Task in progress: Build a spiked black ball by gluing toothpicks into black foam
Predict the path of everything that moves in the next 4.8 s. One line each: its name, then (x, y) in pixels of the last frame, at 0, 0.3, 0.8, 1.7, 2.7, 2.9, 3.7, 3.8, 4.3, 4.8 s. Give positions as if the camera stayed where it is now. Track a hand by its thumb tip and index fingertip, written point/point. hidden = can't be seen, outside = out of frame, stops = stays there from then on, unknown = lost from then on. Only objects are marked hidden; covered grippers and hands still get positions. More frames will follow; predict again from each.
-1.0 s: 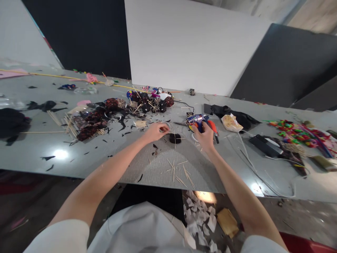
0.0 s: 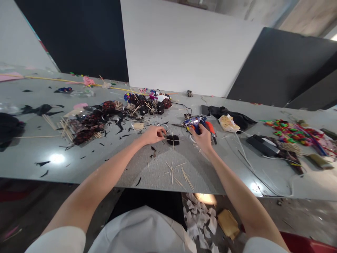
blue hot glue gun: (194, 122) (194, 122) (194, 122) (194, 122) (193, 123) (193, 123) (193, 123) (193, 123) (193, 123) (186, 129)
left hand: (164, 139)/(165, 136) (163, 139)/(165, 135) (163, 140)/(165, 136) (164, 142)/(167, 142) (165, 140)/(167, 142) (165, 140)/(167, 141) (163, 139)/(169, 142) (164, 139)/(170, 141) (164, 137)/(175, 131) (161, 139)/(170, 142)
right hand: (191, 128)/(193, 129) (191, 128)/(193, 130) (191, 128)/(193, 130) (190, 128)/(193, 130) (190, 129)/(192, 131) (190, 129)/(192, 131) (189, 129)/(192, 132) (189, 129)/(192, 131) (190, 130)/(192, 130) (186, 136)/(189, 131)

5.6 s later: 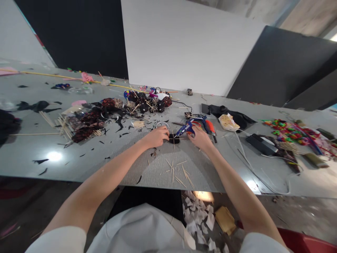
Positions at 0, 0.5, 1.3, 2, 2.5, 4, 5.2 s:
blue hot glue gun: (185, 128) (186, 128) (185, 127) (186, 127) (187, 127) (190, 125) (200, 121)
right hand: (189, 134)/(189, 129) (189, 133)/(189, 129) (190, 133)/(189, 128) (190, 133)/(189, 128) (191, 133)/(189, 127) (194, 132)/(192, 127) (185, 161)/(185, 161)

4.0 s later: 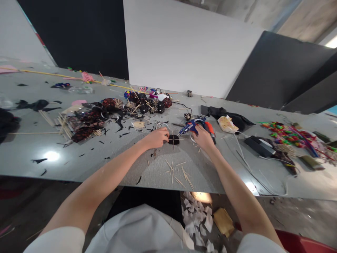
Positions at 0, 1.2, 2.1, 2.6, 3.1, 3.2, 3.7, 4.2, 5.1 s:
blue hot glue gun: (190, 126) (199, 122) stops
wooden toothpick: (181, 164) (180, 163) (177, 133) (176, 136) stops
right hand: (194, 133)/(192, 128) (185, 161)/(185, 162) (185, 130)/(178, 130) (184, 133)/(178, 133) (182, 134)/(178, 135) (182, 134)/(177, 135) (182, 135)/(177, 135) (185, 135)/(177, 134) (184, 137)/(176, 138)

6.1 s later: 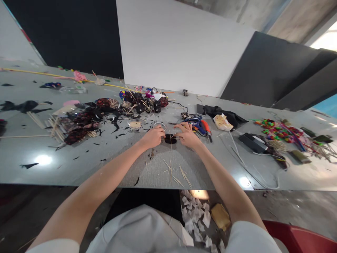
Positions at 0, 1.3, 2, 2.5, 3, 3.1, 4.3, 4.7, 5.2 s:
blue hot glue gun: (194, 120) (194, 120) (194, 121) (213, 110) (213, 114) (206, 118) (182, 128) stops
right hand: (181, 136)/(173, 138) (178, 137)/(172, 140) (193, 128)/(199, 127) (210, 113)/(213, 114) (207, 120)/(214, 118) (200, 124)/(206, 120) (186, 133)/(185, 128) stops

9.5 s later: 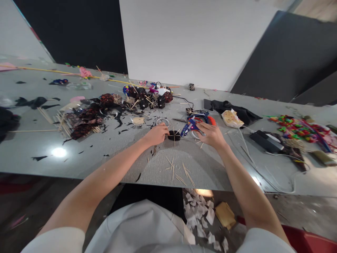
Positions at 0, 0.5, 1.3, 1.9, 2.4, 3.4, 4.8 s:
blue hot glue gun: (190, 126) (191, 126) (198, 116) stops
wooden toothpick: (184, 169) (184, 169) (184, 169) (183, 168) (183, 162) (179, 137) (178, 138)
right hand: (197, 131)/(194, 125) (199, 131)/(195, 125) (195, 132)/(197, 130) (182, 163)/(183, 165) (186, 160)/(184, 159) (185, 139)/(185, 141) (182, 141)/(183, 143)

